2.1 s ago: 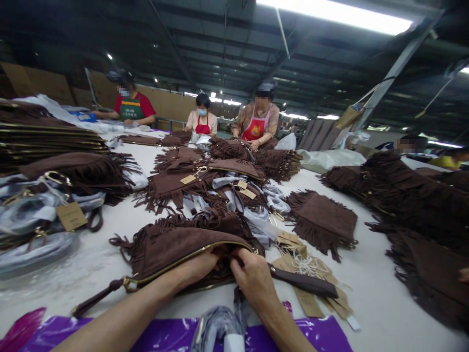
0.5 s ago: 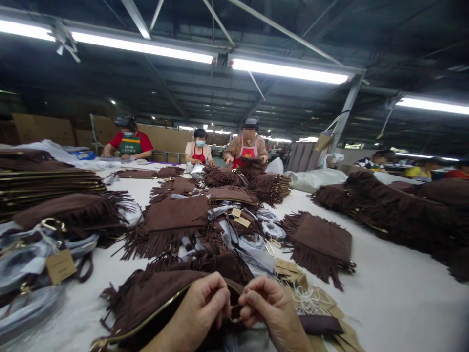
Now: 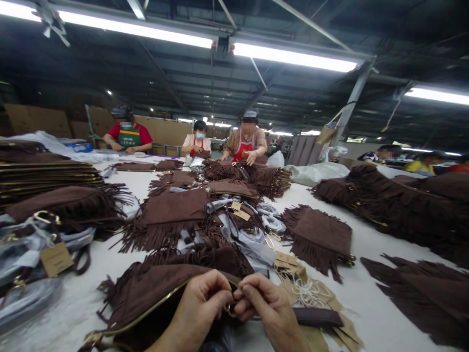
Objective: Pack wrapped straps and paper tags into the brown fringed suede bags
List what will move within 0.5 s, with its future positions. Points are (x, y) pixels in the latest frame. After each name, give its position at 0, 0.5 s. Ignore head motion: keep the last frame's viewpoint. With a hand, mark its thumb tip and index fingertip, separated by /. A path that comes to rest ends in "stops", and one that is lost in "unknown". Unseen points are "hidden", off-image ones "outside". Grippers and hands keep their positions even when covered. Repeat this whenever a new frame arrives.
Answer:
left hand: (233, 296)/(229, 301) (229, 286)/(227, 297)

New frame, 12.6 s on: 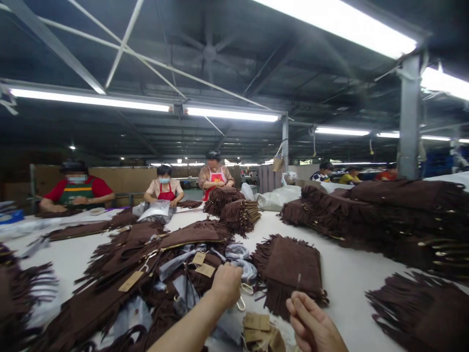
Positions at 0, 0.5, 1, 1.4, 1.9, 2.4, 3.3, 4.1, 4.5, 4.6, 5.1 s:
brown fringed suede bag: (103, 318) (103, 318) (103, 318) outside outside outside outside outside outside outside outside
coiled plastic-wrapped strap: (242, 270) (230, 242) outside outside stops
thin plastic fastener: (299, 282) (279, 294) outside outside outside hidden hidden hidden hidden hidden hidden
left hand: (237, 285)/(242, 283) (231, 235)/(229, 236) outside outside outside outside outside outside outside outside outside
right hand: (292, 294)/(290, 306) (286, 306)/(288, 319) outside outside outside outside outside outside outside outside outside

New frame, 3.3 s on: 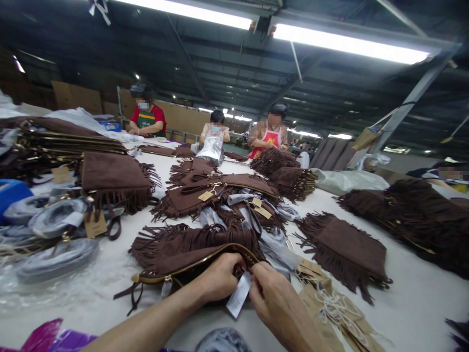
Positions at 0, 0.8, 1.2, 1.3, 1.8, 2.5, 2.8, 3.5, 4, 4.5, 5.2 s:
brown fringed suede bag: (194, 259) (196, 259) (197, 259) (198, 257) (197, 263) (206, 276) (211, 279) (213, 268) (223, 268) (217, 269) (225, 271)
coiled plastic-wrapped strap: (222, 343) (222, 343) (222, 343) (222, 343) (222, 343) outside (204, 328) (198, 285) (202, 290) (198, 296) (210, 303)
left hand: (239, 282)/(248, 276) (235, 276)/(252, 272) (235, 273)/(251, 272) (235, 270)/(250, 273) (238, 268)/(247, 272) outside outside (223, 262)/(225, 269) (228, 268)/(231, 275) (232, 267)/(234, 275) (257, 261)/(252, 272)
right hand: (257, 281)/(252, 290) (255, 279)/(250, 287) (254, 284)/(248, 287) (253, 282)/(248, 286) (251, 273)/(243, 271) (247, 271)/(242, 276) (248, 274)/(244, 278) (248, 277)/(244, 286) (247, 278)/(244, 285) (248, 274)/(251, 273) (272, 268)/(259, 267)

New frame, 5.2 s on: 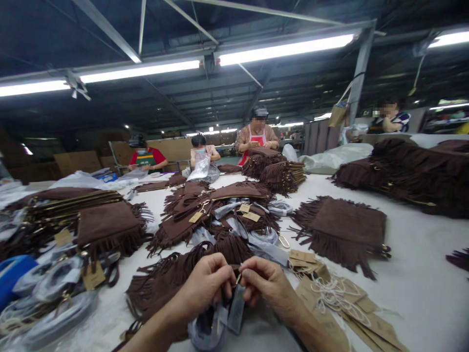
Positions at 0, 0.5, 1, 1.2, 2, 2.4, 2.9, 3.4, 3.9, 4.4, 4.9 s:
brown fringed suede bag: (183, 286) (181, 293) (184, 294) (183, 294) (182, 294) (181, 292) (181, 294) (201, 285) (204, 287) (203, 295) (197, 300)
left hand: (233, 270)/(232, 281) (239, 282)/(232, 283) (237, 285)/(235, 290) (237, 286)/(235, 290) (237, 285)/(235, 288) (238, 287)/(235, 289) (235, 284)/(234, 284) (164, 310)/(179, 306) (174, 288)/(180, 296) (165, 301)/(173, 310) (149, 329)/(166, 312)
right hand: (242, 272)/(240, 275) (241, 273)/(240, 271) (239, 278)/(240, 285) (239, 275)/(244, 284) (236, 276)/(242, 286) (235, 276)/(241, 286) (239, 279)/(233, 284) (213, 341)/outside (197, 305)/(187, 301) (223, 326)/(210, 327) outside/(161, 346)

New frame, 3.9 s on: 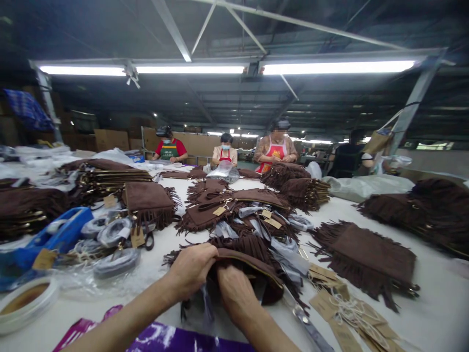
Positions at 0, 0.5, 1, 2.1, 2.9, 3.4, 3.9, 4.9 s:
brown fringed suede bag: (234, 269) (230, 275) (228, 277) (225, 277) (222, 266) (203, 224) (222, 222) (208, 274)
left hand: (213, 261)/(216, 269) (204, 270)/(210, 279) (193, 286)/(204, 278) (176, 295)/(191, 289) (223, 255)/(227, 260) (214, 201)/(218, 203) (212, 190)/(212, 193) (180, 289)/(195, 295)
right hand: (225, 282)/(215, 277) (244, 306)/(231, 304) (198, 310)/(193, 304) (311, 318)/(314, 333) (303, 277)/(307, 300) unknown

